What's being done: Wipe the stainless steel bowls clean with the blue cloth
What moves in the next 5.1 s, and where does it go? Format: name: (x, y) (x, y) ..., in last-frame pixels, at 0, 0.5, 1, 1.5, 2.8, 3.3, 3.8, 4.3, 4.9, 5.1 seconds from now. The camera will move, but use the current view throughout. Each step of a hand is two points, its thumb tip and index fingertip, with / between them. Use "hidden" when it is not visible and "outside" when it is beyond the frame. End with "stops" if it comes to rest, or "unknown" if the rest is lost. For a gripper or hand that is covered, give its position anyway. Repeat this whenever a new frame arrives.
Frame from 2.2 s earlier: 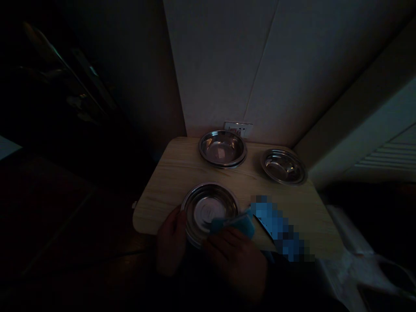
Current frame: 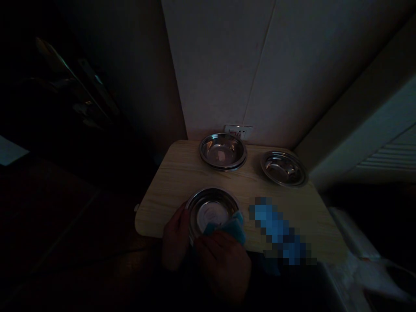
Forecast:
stainless steel bowl: (213, 218) (215, 220) (218, 221) (221, 230) (220, 223) (220, 221) (219, 220) (219, 217) (224, 225) (221, 219)
blue cloth: (229, 229) (235, 229) (242, 225) (244, 207) (236, 212) (248, 210) (237, 212) (241, 204) (240, 212) (243, 209)
left hand: (188, 208)/(192, 202) (190, 208)/(195, 202) (192, 209)/(196, 202) (196, 214)/(200, 205) (194, 213)/(198, 206) (194, 213)/(197, 204) (192, 212)/(194, 204) (191, 212)/(195, 209) (196, 207)/(202, 203) (193, 209)/(198, 202)
right hand: (199, 251)/(194, 246) (207, 254)/(202, 249) (233, 258)/(216, 249) (220, 212)/(216, 210) (213, 231)/(206, 226) (217, 206)/(216, 206) (209, 229)/(206, 230) (214, 205)/(209, 206) (213, 228)/(208, 231) (214, 206)/(210, 204)

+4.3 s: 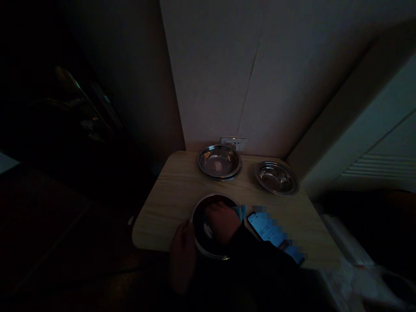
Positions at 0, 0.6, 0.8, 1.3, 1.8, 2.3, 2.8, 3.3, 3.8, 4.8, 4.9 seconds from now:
stainless steel bowl: (217, 227) (222, 235) (219, 229) (217, 228) (213, 225) (212, 227) (219, 231) (223, 229) (217, 224) (211, 215) (209, 216)
blue cloth: (239, 213) (238, 222) (240, 218) (200, 228) (195, 222) (236, 232) (244, 233) (238, 228) (219, 221) (200, 235) (214, 236)
left hand: (190, 222)/(194, 219) (195, 217)/(200, 213) (192, 219)/(196, 212) (188, 220)/(192, 214) (184, 220)/(188, 214) (183, 219)/(189, 214) (194, 234)/(195, 221) (202, 232)/(202, 217) (197, 224)/(196, 211) (184, 217)/(183, 208) (181, 218)/(180, 208)
right hand: (212, 215)/(207, 216) (212, 239)/(207, 241) (212, 216)/(208, 214) (200, 229)/(193, 223) (197, 221)/(190, 218) (213, 255)/(208, 253) (222, 245)/(213, 240) (221, 236)/(216, 235) (217, 227)/(209, 221) (202, 240)/(196, 228) (206, 246)/(198, 236)

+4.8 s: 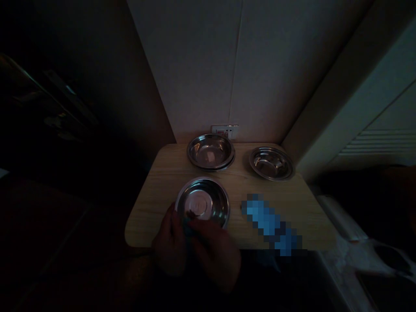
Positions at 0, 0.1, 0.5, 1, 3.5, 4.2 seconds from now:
stainless steel bowl: (203, 209) (200, 209) (198, 212) (199, 215) (214, 217) (215, 222)
blue cloth: (191, 231) (206, 229) (206, 233) (212, 234) (202, 218) (206, 187)
left hand: (173, 214)/(173, 204) (171, 215)/(170, 205) (169, 210)/(170, 202) (168, 204)/(175, 202) (189, 231)/(192, 222) (190, 228)/(193, 214)
right hand: (194, 235)/(187, 224) (198, 240)/(189, 231) (201, 242)/(193, 233) (195, 246)/(189, 243) (185, 235)/(178, 232) (206, 198)/(198, 194)

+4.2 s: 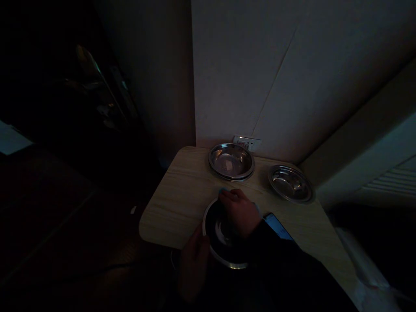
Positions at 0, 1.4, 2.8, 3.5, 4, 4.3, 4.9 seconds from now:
stainless steel bowl: (231, 232) (228, 223) (228, 222) (223, 217) (229, 223) (232, 227) (228, 214)
blue cloth: (225, 194) (210, 213) (228, 217) (202, 219) (210, 234) (235, 236) (236, 224)
left hand: (207, 233)/(208, 219) (203, 222)/(206, 215) (202, 224)/(203, 216) (200, 224)/(201, 214) unknown
right hand: (224, 205)/(216, 200) (210, 221)/(203, 221) (229, 229)/(222, 223) (208, 224)/(200, 215) (208, 245)/(202, 230) (227, 253)/(221, 249) (227, 242)/(220, 233)

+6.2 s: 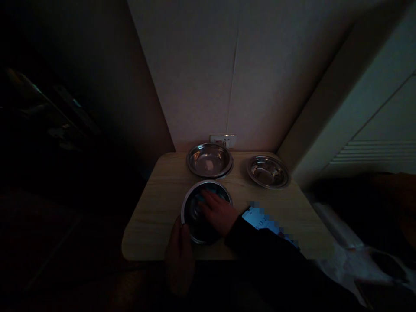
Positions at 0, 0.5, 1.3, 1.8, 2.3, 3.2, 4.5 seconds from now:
stainless steel bowl: (207, 212) (209, 215) (212, 224) (212, 231) (207, 220) (209, 218) (203, 216)
blue cloth: (205, 199) (202, 201) (206, 235) (195, 239) (187, 237) (209, 237) (212, 232)
left hand: (185, 226)/(183, 215) (183, 227)/(183, 217) (182, 220)/(188, 214) (183, 223)/(188, 214) (181, 222)/(185, 217) (179, 224)/(183, 219) (175, 219)/(181, 217)
right hand: (201, 211)/(198, 205) (200, 215)/(192, 204) (208, 234)/(199, 234) (195, 245)/(185, 242) (191, 250)/(181, 247) (197, 257)/(194, 255) (208, 248)/(200, 246)

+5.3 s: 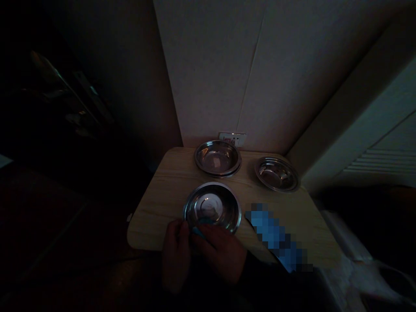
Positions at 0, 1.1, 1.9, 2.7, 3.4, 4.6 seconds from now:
blue cloth: (203, 227) (205, 224) (201, 229) (203, 219) (203, 207) (215, 231)
left hand: (186, 220)/(186, 222) (189, 225)/(188, 226) (185, 224)/(184, 226) (193, 224)/(194, 225) (197, 220)/(196, 225) (189, 216)/(188, 218)
right hand: (201, 245)/(193, 235) (209, 232)/(200, 226) (208, 242)/(197, 229) (207, 230)/(197, 218) (204, 217)/(198, 213) (210, 249)/(203, 245)

